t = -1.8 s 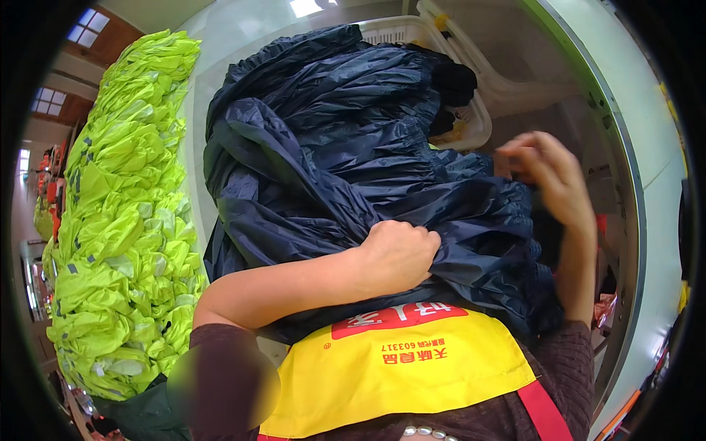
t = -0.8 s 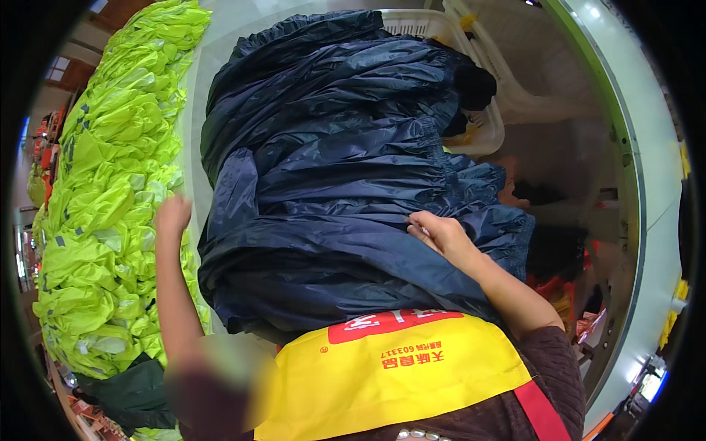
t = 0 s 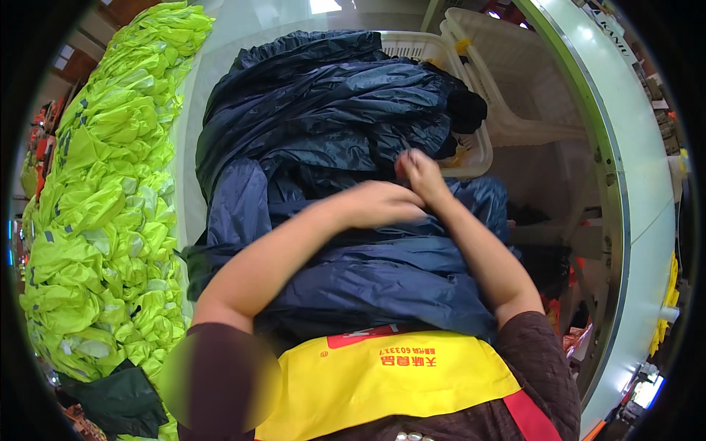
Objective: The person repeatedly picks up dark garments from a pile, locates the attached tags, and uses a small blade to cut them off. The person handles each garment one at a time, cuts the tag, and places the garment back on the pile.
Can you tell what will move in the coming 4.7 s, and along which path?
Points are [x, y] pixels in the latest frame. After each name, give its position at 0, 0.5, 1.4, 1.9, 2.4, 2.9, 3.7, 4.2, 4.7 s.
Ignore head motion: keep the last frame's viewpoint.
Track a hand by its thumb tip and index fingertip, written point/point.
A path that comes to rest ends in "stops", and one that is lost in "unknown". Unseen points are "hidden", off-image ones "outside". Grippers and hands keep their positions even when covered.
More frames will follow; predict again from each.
small metal thread snips: [406, 152] [400, 179] [549, 147] [425, 229] [423, 214] [475, 161] [478, 172] [459, 134] [432, 155]
navy rain pants: [359, 270] [334, 251] [395, 296] stops
navy rain pants with white tag: [336, 121] [336, 121] [398, 157] [378, 187] [360, 188] [379, 181] [404, 192] [388, 198] [392, 206]
left hand: [412, 215]/[416, 206] [188, 214]/[198, 219] [384, 235]/[389, 222] [389, 229]/[385, 189] [327, 235]/[324, 198] [275, 174]/[304, 148] [387, 227]/[379, 172] [399, 240]/[406, 232] [406, 236]/[416, 223]
right hand: [402, 159]/[400, 164] [397, 173]/[394, 176] [524, 149]/[526, 133] [388, 243]/[390, 202] [418, 228]/[421, 216] [454, 168]/[452, 185] [435, 179]/[446, 169] [431, 161]/[434, 148] [418, 174]/[412, 173]

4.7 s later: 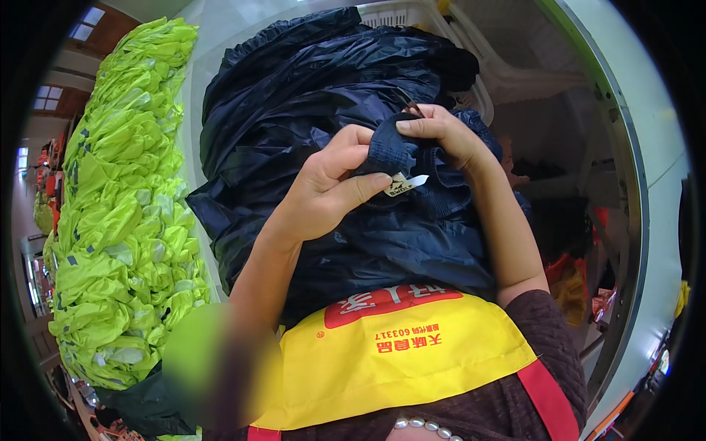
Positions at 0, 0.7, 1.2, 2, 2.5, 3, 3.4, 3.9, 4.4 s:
small metal thread snips: [411, 106] [433, 93] [426, 133] [426, 146] [420, 144] [424, 145] [417, 137] [421, 156] [424, 121]
navy rain pants with white tag: [359, 154] [361, 141] [365, 132] [358, 132] [357, 134] [360, 136] [364, 137] [365, 138] [371, 140]
left hand: [385, 186]/[395, 172] [398, 142]/[400, 142] [396, 157]/[403, 150] [399, 162]/[409, 151] [404, 164]/[412, 158] [406, 171]/[415, 163] [404, 177]/[414, 165] [403, 183]/[416, 166] [407, 185]/[413, 175]
right hand: [399, 127]/[397, 128] [412, 113]/[398, 108] [392, 134]/[390, 121] [436, 162]/[432, 142] [427, 157]/[427, 146] [436, 156]/[430, 144] [430, 147]/[431, 146] [434, 164]/[428, 158] [434, 134]/[428, 140]

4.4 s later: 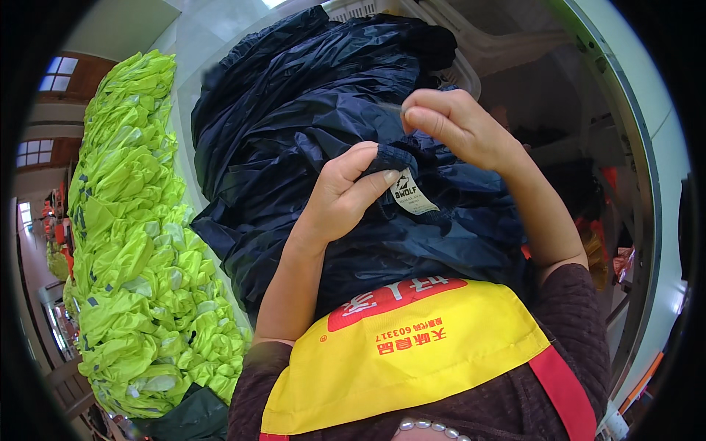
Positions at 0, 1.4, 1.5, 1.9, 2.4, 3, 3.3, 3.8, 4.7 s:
small metal thread snips: [396, 109] [376, 186] [374, 185] [407, 178] [392, 87] [394, 117] [495, 79] [472, 154] [483, 132]
navy rain pants with white tag: [347, 139] [293, 176] [295, 175] [307, 176] [328, 180] [287, 147] [296, 139] [326, 179] [319, 162]
left hand: [393, 179]/[397, 167] [245, 157]/[262, 131] [252, 151]/[273, 121] [307, 155]/[325, 141] [315, 152]/[326, 130] [188, 162]/[173, 133] [190, 236]/[188, 225] [268, 271]/[268, 256] [190, 243]/[190, 230]
right hand: [407, 122]/[407, 128] [360, 194]/[352, 180] [360, 196]/[352, 180] [379, 205]/[371, 163] [365, 122]/[366, 117] [384, 138]/[377, 93] [470, 91]/[473, 65] [454, 167]/[453, 143] [484, 155]/[462, 129]

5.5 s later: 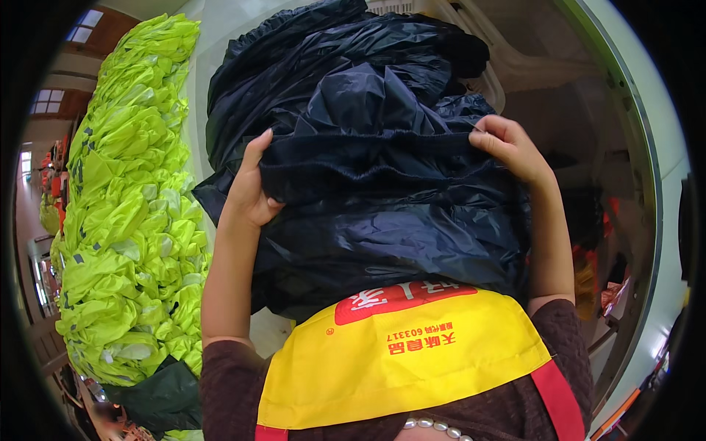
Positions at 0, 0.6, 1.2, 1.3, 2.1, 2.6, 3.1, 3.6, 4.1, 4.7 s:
small metal thread snips: [479, 130] [435, 126] [521, 124] [523, 129] [514, 102] [513, 104] [539, 119] [409, 6] [426, 167] hidden
navy rain pants with white tag: [364, 143] [355, 132] [397, 129] [398, 133] [397, 130] [368, 149] [383, 143] [374, 160] [370, 194] [366, 199]
left hand: [267, 132]/[296, 146] [287, 63]/[296, 62] [327, 95]/[340, 89] [328, 138]/[333, 114] [296, 143]/[297, 145] [283, 152]/[293, 156] [338, 151]/[347, 155] [456, 253]/[442, 252] [310, 124]/[312, 85] [305, 215]/[300, 213]
right hand: [475, 138]/[481, 137] [424, 147]/[420, 144] [501, 128]/[498, 127] [505, 132]/[502, 130] [499, 101]/[496, 118] [498, 111]/[501, 115] [514, 126]/[523, 128] [432, 15]/[429, 6] [430, 170]/[426, 167] [406, 91]/[406, 89]

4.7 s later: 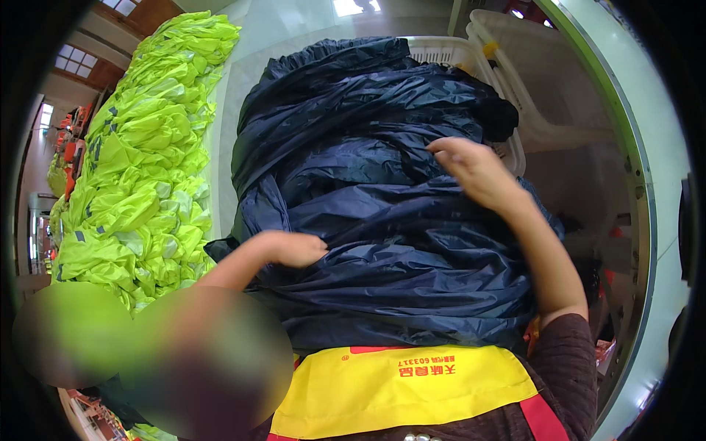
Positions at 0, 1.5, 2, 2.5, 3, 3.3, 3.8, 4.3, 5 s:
small metal thread snips: hidden hidden [502, 267] [479, 200] [435, 115] [432, 126] [432, 111] [435, 132] [403, 134]
navy rain pants with white tag: [386, 254] [408, 324] stops
navy rain pants with white tag: [370, 132] [416, 138] [464, 187] [472, 198] [409, 223] [381, 238] [386, 244] [407, 241] [426, 234]
left hand: [328, 260]/[322, 255] [316, 206]/[312, 156] [470, 167]/[454, 151] [432, 199]/[430, 146] [355, 252]/[376, 206] [366, 242]/[362, 218] [386, 229]/[388, 220] [402, 244]/[396, 233] [420, 226]/[424, 207]
right hand: [445, 164]/[444, 160] [519, 152]/[520, 127] [492, 265]/[498, 259] [521, 238]/[514, 224] [421, 146]/[413, 132] [405, 168]/[416, 150] [398, 154]/[416, 138] [408, 158]/[414, 146] [385, 165]/[383, 161]

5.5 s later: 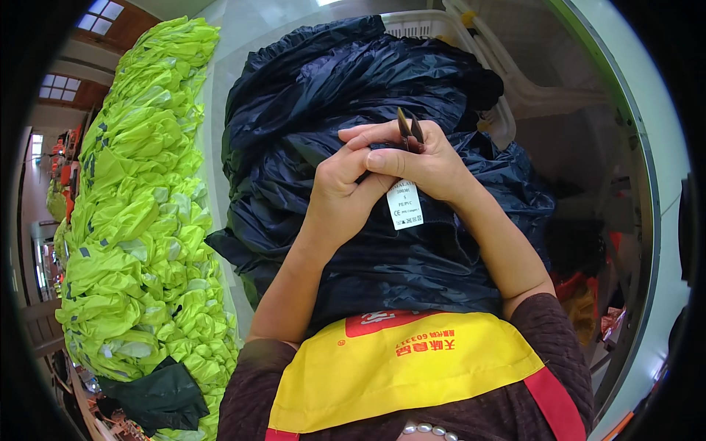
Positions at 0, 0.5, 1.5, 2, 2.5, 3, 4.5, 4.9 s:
small metal thread snips: [409, 128] [458, 121] [406, 162] [402, 163] [399, 164] [406, 122] [394, 171] [415, 114]
navy rain pants with white tag: [370, 165] [372, 171] [370, 174] [372, 175] [371, 178] [371, 179] [392, 192] [393, 185]
left hand: [389, 169]/[390, 156] [396, 173]/[393, 161] [394, 179]/[393, 166] [398, 186]/[397, 174] [405, 195]/[405, 179] [400, 197]/[399, 186] [397, 201]/[398, 183] [396, 205]/[395, 191]
right hand: [370, 161]/[353, 143] [422, 118]/[407, 108] [413, 174]/[408, 170] [420, 146]/[416, 159] [411, 176]/[415, 170] [406, 138]/[406, 143] [401, 189]/[407, 174] [404, 143]/[398, 127]

